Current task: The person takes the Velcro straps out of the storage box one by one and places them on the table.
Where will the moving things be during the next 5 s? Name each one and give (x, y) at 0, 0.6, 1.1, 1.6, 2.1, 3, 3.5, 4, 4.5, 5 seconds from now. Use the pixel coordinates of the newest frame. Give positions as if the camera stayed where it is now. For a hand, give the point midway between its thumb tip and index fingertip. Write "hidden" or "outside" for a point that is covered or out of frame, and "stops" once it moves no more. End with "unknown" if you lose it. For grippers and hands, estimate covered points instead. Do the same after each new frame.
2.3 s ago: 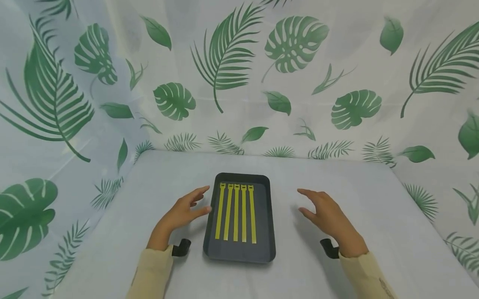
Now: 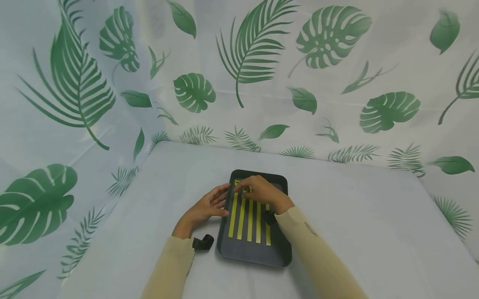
yellow Velcro strap: (234, 208) (234, 209) (232, 209) (234, 202) (234, 180) (277, 187) (301, 200) (308, 209) (302, 217) (303, 217)
right hand: (245, 194) (242, 197) (242, 198) (247, 192) (250, 180) (284, 193) (308, 203) (315, 209) (310, 217) (311, 217)

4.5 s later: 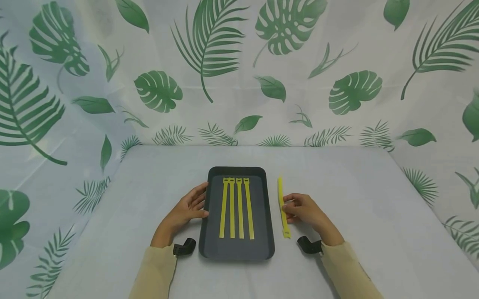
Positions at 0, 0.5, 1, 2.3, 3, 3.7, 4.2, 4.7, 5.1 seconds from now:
yellow Velcro strap: (224, 208) (224, 208) (224, 208) (224, 208) (224, 208) (224, 206) (223, 207) (221, 202) (224, 186)
right hand: (290, 205) (291, 205) (287, 198) (247, 190) (232, 190) (229, 193) (229, 195) (229, 192) (229, 180)

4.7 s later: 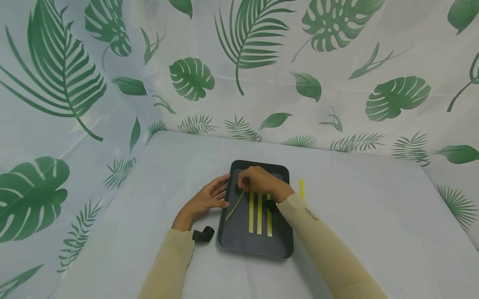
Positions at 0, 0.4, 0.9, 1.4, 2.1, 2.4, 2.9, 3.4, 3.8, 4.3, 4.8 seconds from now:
yellow Velcro strap: (241, 197) (246, 181) (254, 169) (267, 165) (289, 182) (302, 190) (316, 200) (318, 212) stops
right hand: (252, 188) (253, 176) (263, 171) (275, 171) (297, 180) (310, 188) (324, 199) (325, 209) (325, 211) (327, 210) (326, 207)

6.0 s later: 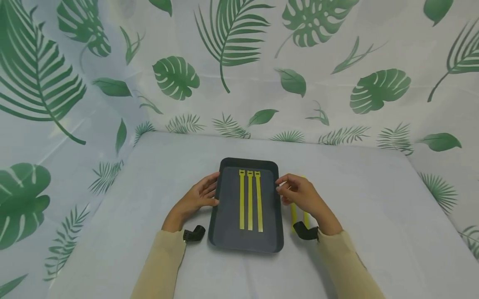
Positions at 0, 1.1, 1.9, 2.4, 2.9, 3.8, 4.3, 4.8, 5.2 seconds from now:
yellow Velcro strap: (242, 199) (242, 199) (242, 199) (242, 199) (241, 199) (238, 177) (249, 177) (264, 180) (280, 182)
right hand: (284, 186) (256, 185) (250, 188) (248, 190) (249, 191) (247, 178) (256, 178) (272, 178) (288, 180)

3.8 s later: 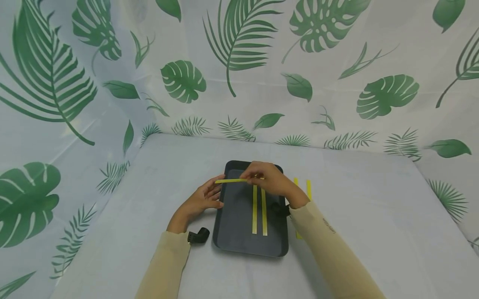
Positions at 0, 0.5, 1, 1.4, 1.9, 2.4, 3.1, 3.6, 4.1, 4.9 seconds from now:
yellow Velcro strap: (242, 180) (254, 180) (269, 184) (285, 186) (300, 192) (315, 198) (322, 208) stops
right hand: (252, 181) (261, 181) (277, 182) (293, 184) (309, 189) (323, 193) (329, 206) (332, 207) (324, 199) (300, 191)

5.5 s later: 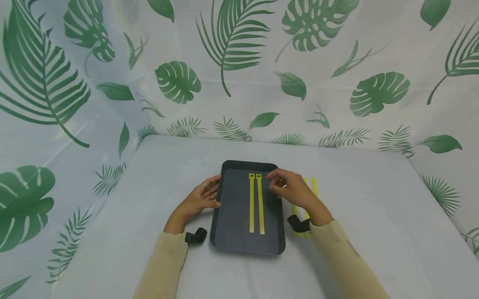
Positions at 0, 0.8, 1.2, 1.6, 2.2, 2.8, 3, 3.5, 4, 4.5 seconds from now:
yellow Velcro strap: (251, 203) (251, 203) (251, 202) (249, 202) (243, 194) (244, 180) (248, 180) (253, 182) (259, 188) (263, 198)
right hand: (277, 183) (259, 189) (258, 192) (259, 194) (255, 190) (253, 181) (255, 182) (259, 184) (264, 192) (271, 198)

